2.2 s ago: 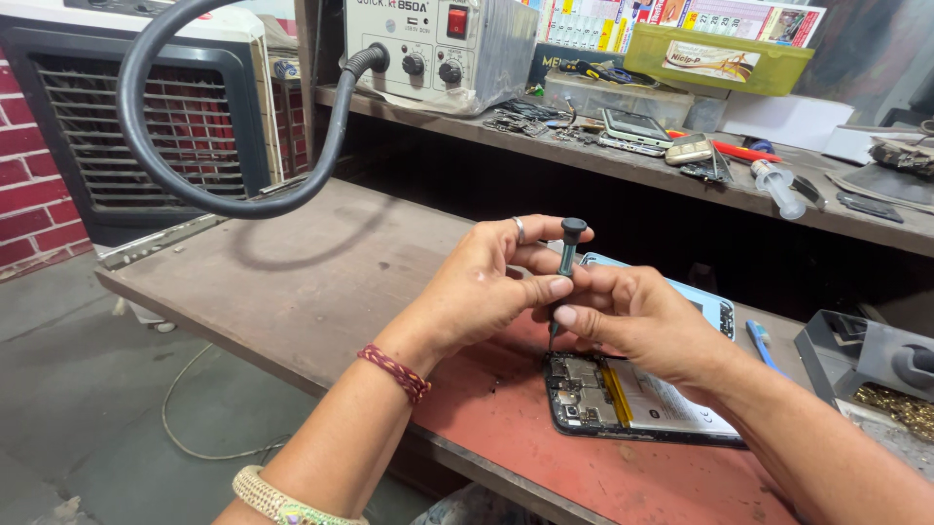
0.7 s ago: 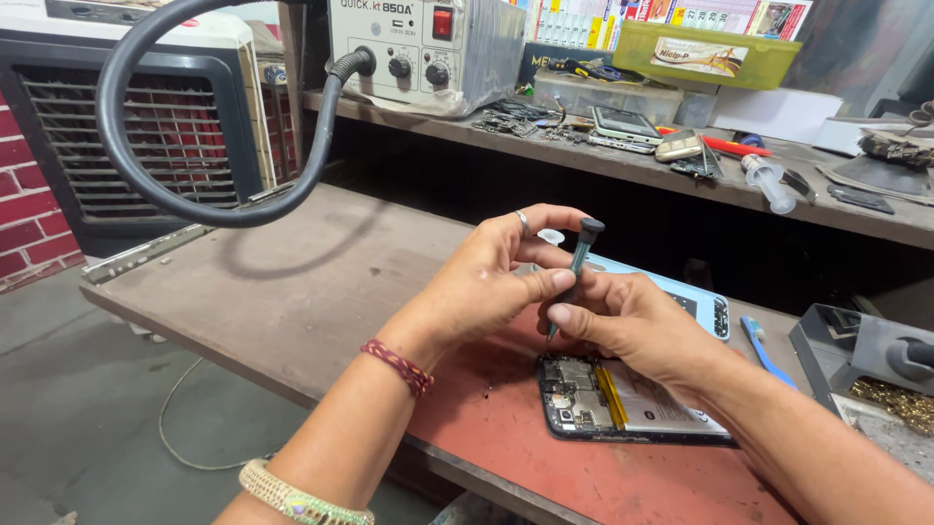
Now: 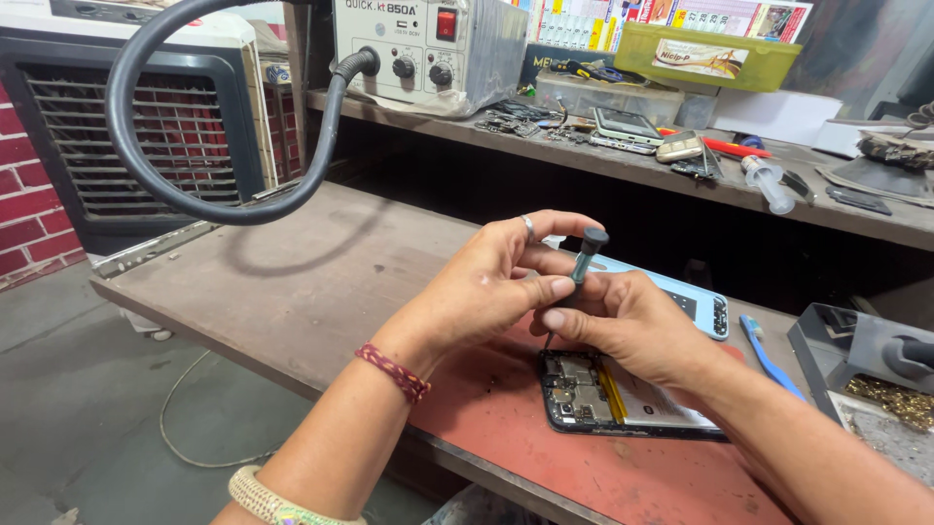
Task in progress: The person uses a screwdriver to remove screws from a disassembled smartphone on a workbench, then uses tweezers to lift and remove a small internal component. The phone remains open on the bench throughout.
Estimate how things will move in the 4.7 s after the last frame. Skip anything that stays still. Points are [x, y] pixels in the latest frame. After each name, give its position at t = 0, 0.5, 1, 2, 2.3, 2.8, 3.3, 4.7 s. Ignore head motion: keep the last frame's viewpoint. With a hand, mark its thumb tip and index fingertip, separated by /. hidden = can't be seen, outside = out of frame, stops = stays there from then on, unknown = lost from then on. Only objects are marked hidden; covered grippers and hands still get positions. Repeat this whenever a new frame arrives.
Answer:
black and teal precision screwdriver: [574, 286] [563, 283] [558, 278] [574, 291] [571, 281] [600, 265] [573, 280] [570, 286]
left hand: [568, 287]/[596, 233] [571, 281]/[580, 227] [581, 288]/[581, 225] [575, 292]/[592, 228] [580, 285]/[581, 209] [523, 318]/[545, 273] [527, 354]/[542, 284] [531, 355]/[549, 287]
right hand: [552, 320]/[538, 313] [559, 316]/[539, 315] [551, 318]/[540, 316] [556, 325]/[540, 320] [551, 321]/[537, 316] [580, 283]/[572, 295] [555, 305]/[542, 313] [552, 315]/[541, 323]

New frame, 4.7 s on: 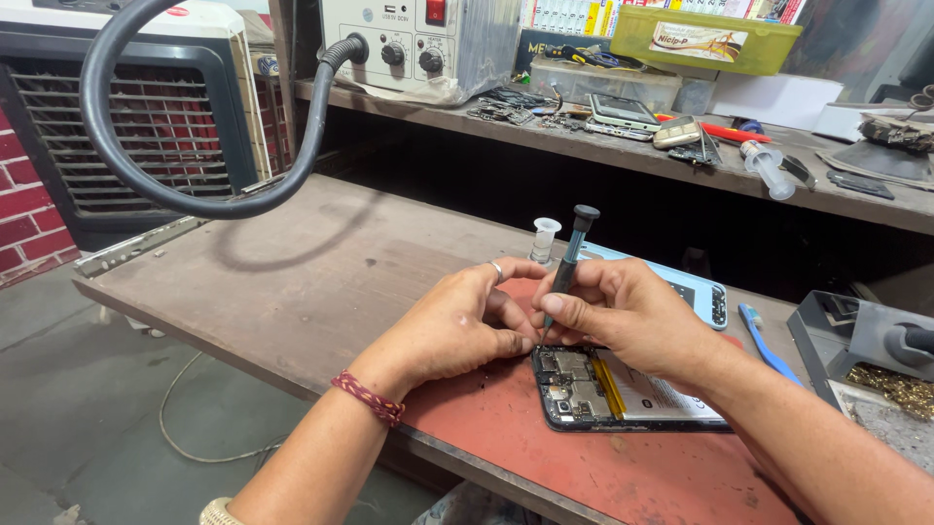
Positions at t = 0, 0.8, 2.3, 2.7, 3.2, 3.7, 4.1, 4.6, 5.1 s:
black and teal precision screwdriver: [565, 273] [560, 266] [552, 275] [557, 273] [552, 277] [579, 252] [577, 256] stops
left hand: [526, 343]/[544, 274] [565, 284]/[554, 248] [559, 276]/[567, 268] [568, 284]/[559, 266] [558, 302]/[555, 279] [532, 285]/[540, 268] [529, 341]/[543, 315] [532, 350]/[539, 322] [533, 329]/[547, 311]
right hand: [547, 302]/[536, 311] [538, 313]/[533, 307] [546, 311]/[528, 304] [541, 308]/[531, 285] [546, 310]/[544, 305] [566, 277]/[575, 285] [568, 277]/[578, 288] [561, 289]/[565, 287] [571, 289]/[567, 287]

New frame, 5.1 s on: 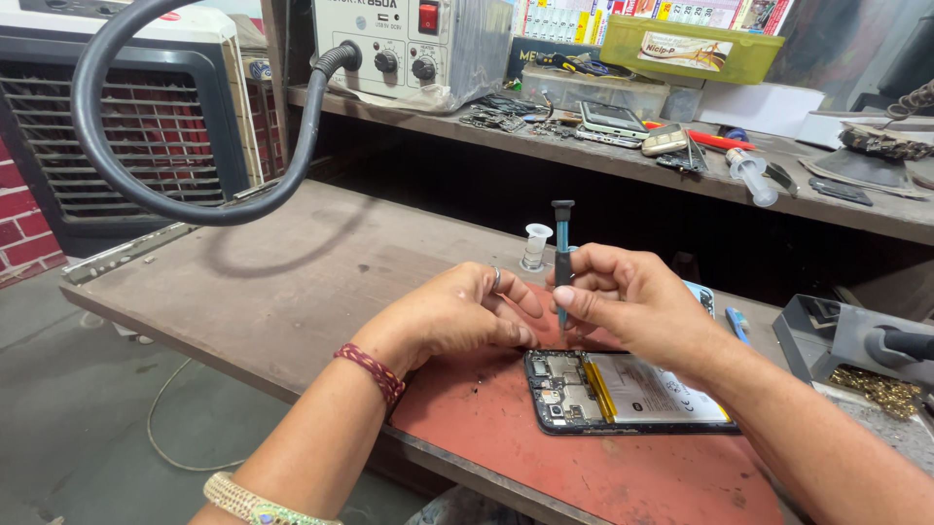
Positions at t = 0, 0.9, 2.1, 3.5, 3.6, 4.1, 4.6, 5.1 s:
black and teal precision screwdriver: [562, 268] [568, 272] [604, 248] [597, 272] stops
left hand: [523, 337]/[536, 319] [522, 339]/[536, 323] [548, 331]/[559, 326] [558, 330]/[564, 319] stops
right hand: [559, 297]/[556, 295] [565, 300]/[560, 294] [587, 264]/[594, 269] [585, 292]/[579, 287] [584, 291]/[581, 289] [585, 290]/[584, 293] stops

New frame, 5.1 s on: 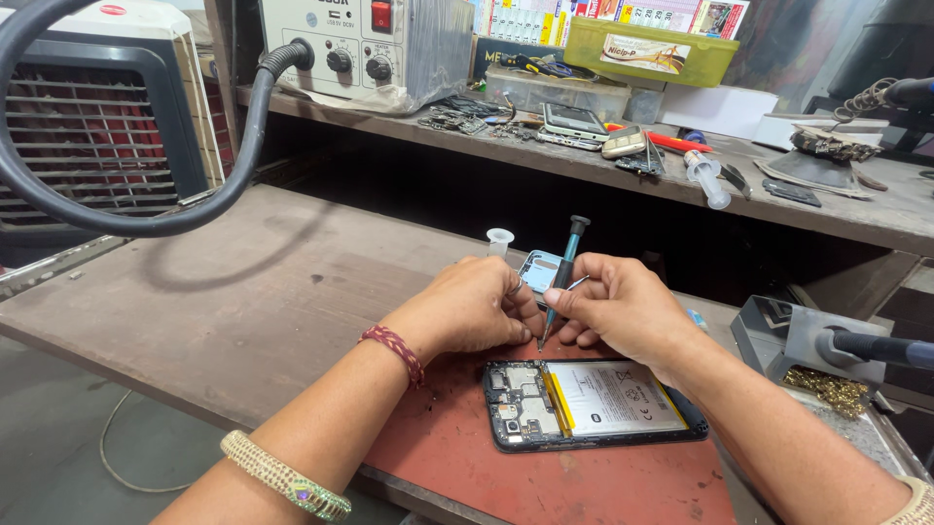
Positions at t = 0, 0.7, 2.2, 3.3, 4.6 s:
black and teal precision screwdriver: [562, 277] [562, 283] [561, 296] [517, 314] [516, 320]
left hand: [523, 338]/[531, 331] [525, 347]/[528, 341] [519, 329]/[525, 323] [493, 319]/[484, 302] [486, 330]/[494, 317]
right hand: [547, 297]/[552, 302] [545, 295]/[550, 305] [561, 314]/[570, 294] [562, 283]/[565, 288] [560, 281]/[563, 288]

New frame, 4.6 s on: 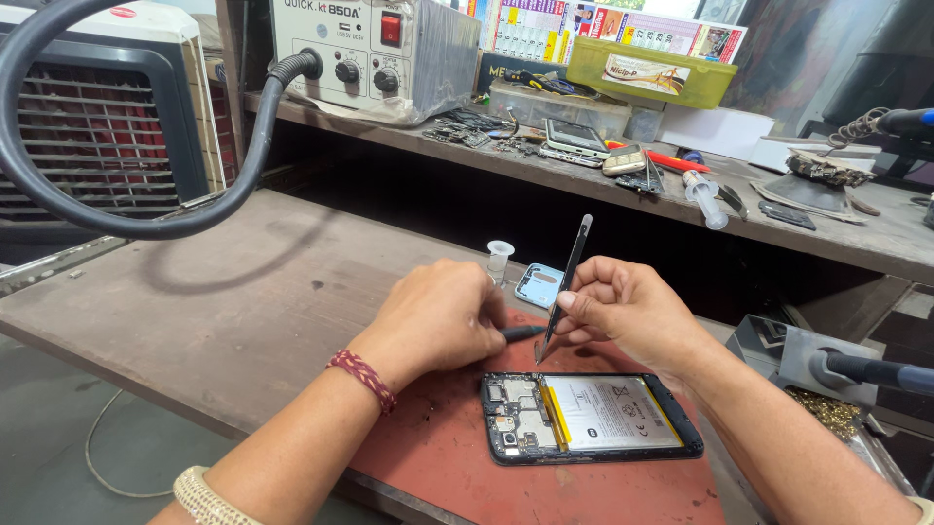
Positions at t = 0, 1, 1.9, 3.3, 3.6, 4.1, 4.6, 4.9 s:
black and teal precision screwdriver: [518, 334] hidden hidden [458, 313] stops
black metal tweezers: [565, 287] [590, 275] [624, 353] stops
tiny metal phone component: [539, 351] hidden hidden [557, 303] [553, 303] [559, 308] hidden hidden
left hand: [488, 342]/[496, 329] [536, 341]/[545, 331] [574, 355]/[576, 345] [556, 300]/[546, 325] [550, 298]/[543, 321] [553, 308]/[548, 322] [615, 428]/[610, 366] [615, 459]/[626, 366]
right hand: [563, 296]/[565, 302] [587, 288]/[590, 293] [598, 320]/[592, 312] [569, 306]/[563, 301] [564, 308]/[558, 303] [566, 314]/[568, 311] [646, 364]/[650, 361] [639, 363]/[652, 361]

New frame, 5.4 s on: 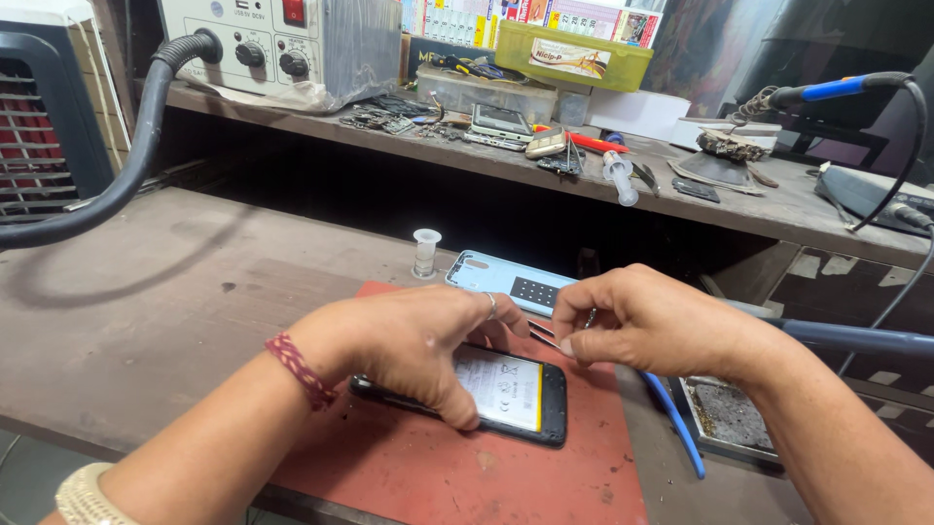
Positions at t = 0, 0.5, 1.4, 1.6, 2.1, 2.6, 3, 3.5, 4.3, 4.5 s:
black and teal precision screwdriver: [376, 303] [376, 303] [376, 303] [376, 303] [376, 303] [376, 303] [446, 314] [438, 281] [550, 283] [548, 290]
left hand: [464, 432]/[520, 336] [499, 389]/[525, 339] [500, 397]/[527, 344] [501, 397]/[525, 345] [498, 398]/[525, 349] [499, 389]/[521, 347] [435, 309]/[441, 289] [413, 278]/[427, 271] [499, 426]/[528, 359] [494, 441]/[545, 350]
right hand: [572, 355]/[566, 350] [554, 389]/[543, 376] [546, 392]/[542, 377] [546, 391]/[540, 373] [552, 390]/[539, 377] [552, 386]/[535, 370] [531, 317]/[523, 299] [488, 306]/[477, 272] [557, 324]/[543, 315] [552, 326]/[538, 317]

